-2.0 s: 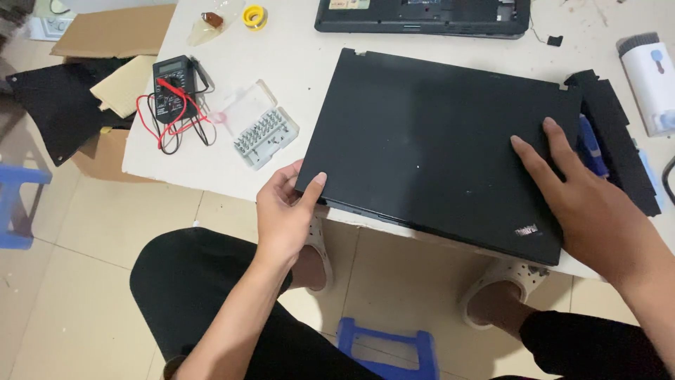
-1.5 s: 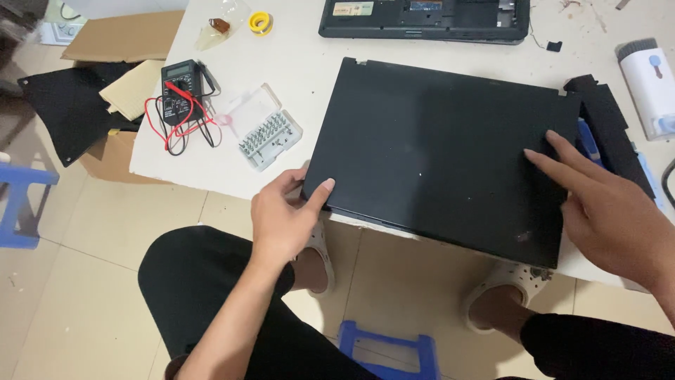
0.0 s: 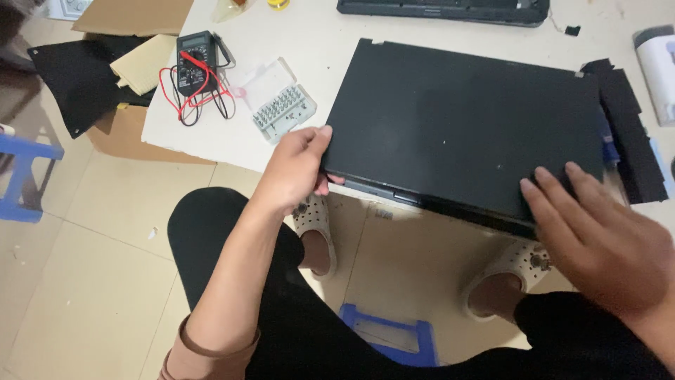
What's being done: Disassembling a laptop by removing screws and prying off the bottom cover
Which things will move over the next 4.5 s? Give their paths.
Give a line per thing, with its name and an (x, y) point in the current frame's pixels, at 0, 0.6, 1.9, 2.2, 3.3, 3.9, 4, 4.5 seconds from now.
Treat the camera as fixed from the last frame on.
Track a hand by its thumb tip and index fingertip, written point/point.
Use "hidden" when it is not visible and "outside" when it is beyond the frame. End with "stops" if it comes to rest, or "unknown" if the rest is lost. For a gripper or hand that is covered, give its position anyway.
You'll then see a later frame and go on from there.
black laptop with closed lid: (464, 129) (467, 126) (461, 125) (460, 125) (469, 115) (461, 128) (461, 129) (458, 133)
left hand: (327, 126)/(339, 154) (337, 121)/(343, 141) (320, 104)/(336, 147) (315, 106)/(335, 137) (313, 98)/(326, 83) (345, 140)/(338, 145) (345, 140)/(335, 143) (348, 145)/(319, 159)
right hand: (538, 225)/(523, 189) (560, 225)/(533, 190) (541, 243)/(543, 195) (546, 225)/(551, 192) (559, 210)/(566, 181) (514, 247)/(509, 212) (513, 246)/(508, 210) (504, 244)/(512, 166)

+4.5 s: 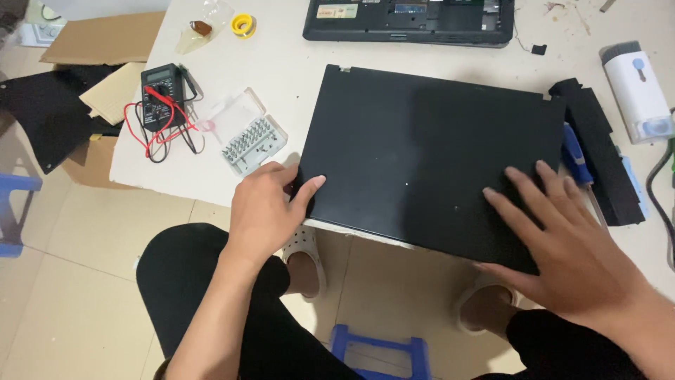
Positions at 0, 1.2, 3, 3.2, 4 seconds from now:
black laptop with closed lid: (430, 164) (434, 166) (368, 146) (374, 148) (344, 177)
left hand: (319, 179)/(291, 195) (344, 98)/(320, 144) (274, 180)/(280, 149) (277, 181)/(282, 148) (161, 163)/(175, 127)
right hand: (484, 274)/(487, 195) (524, 116)/(559, 175) unknown

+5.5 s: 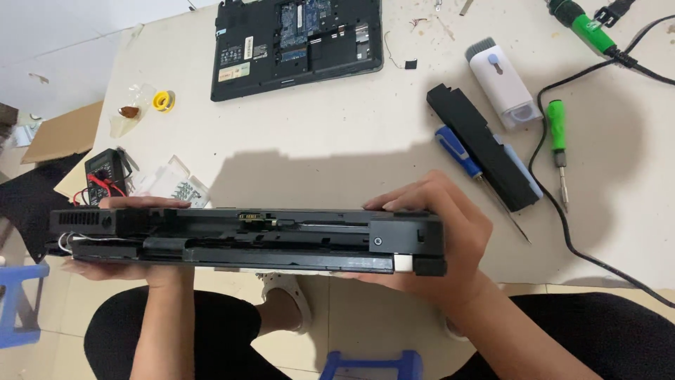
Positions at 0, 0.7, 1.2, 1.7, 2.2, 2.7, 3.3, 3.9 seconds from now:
black laptop with closed lid: (251, 241) (250, 241) (257, 235) (259, 230) (230, 230) (244, 225) (246, 216) (245, 227)
left hand: (75, 271)/(114, 206) (80, 272)/(109, 209) (83, 261)/(95, 207) (323, 312)/(269, 202) (414, 268)/(397, 198) (422, 272)/(403, 196) (406, 239)/(393, 179) (438, 250)/(419, 205)
right hand: (345, 271)/(393, 215) (342, 275)/(393, 215) (340, 262)/(387, 214) (346, 255)/(379, 205) (374, 248)/(406, 213) (373, 248)/(408, 211) (356, 222)/(414, 209) (375, 225)/(414, 215)

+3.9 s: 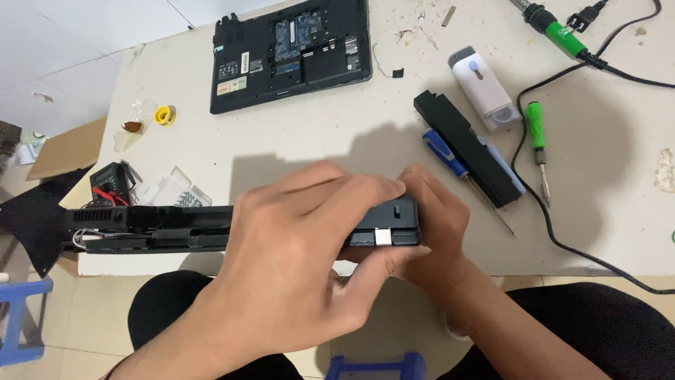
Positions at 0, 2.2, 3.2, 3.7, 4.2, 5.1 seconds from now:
black laptop with closed lid: (243, 226) (279, 235) (239, 237) (245, 237) (247, 233) (302, 179)
left hand: (410, 237)/(392, 198) (116, 259)/(154, 262) (74, 261)/(103, 201) (83, 264)/(112, 213) (89, 268)/(113, 222) (186, 146)/(211, 182)
right hand: (361, 222)/(398, 212) (369, 243)/(379, 199) (327, 258)/(360, 209) (330, 260)/(359, 208) (351, 272)/(367, 203) (359, 128)/(389, 150)

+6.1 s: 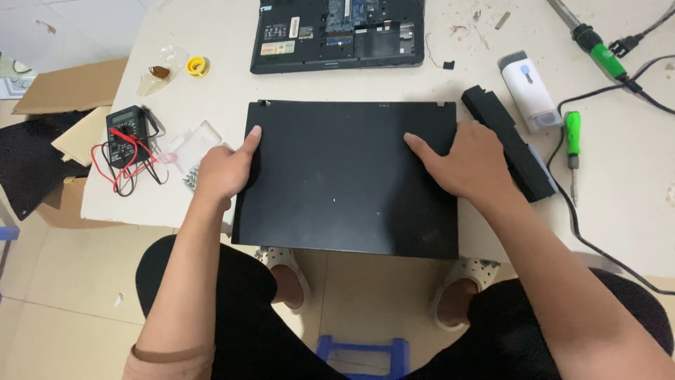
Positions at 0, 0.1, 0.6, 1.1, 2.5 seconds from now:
left hand: (262, 130)/(240, 163) (261, 129)/(239, 160) (257, 136)/(228, 149) (253, 144)/(239, 152) (234, 139)/(240, 136)
right hand: (408, 135)/(457, 134) (409, 135)/(456, 134) (413, 142)/(455, 134) (401, 234)/(394, 253) (450, 233)/(437, 232)

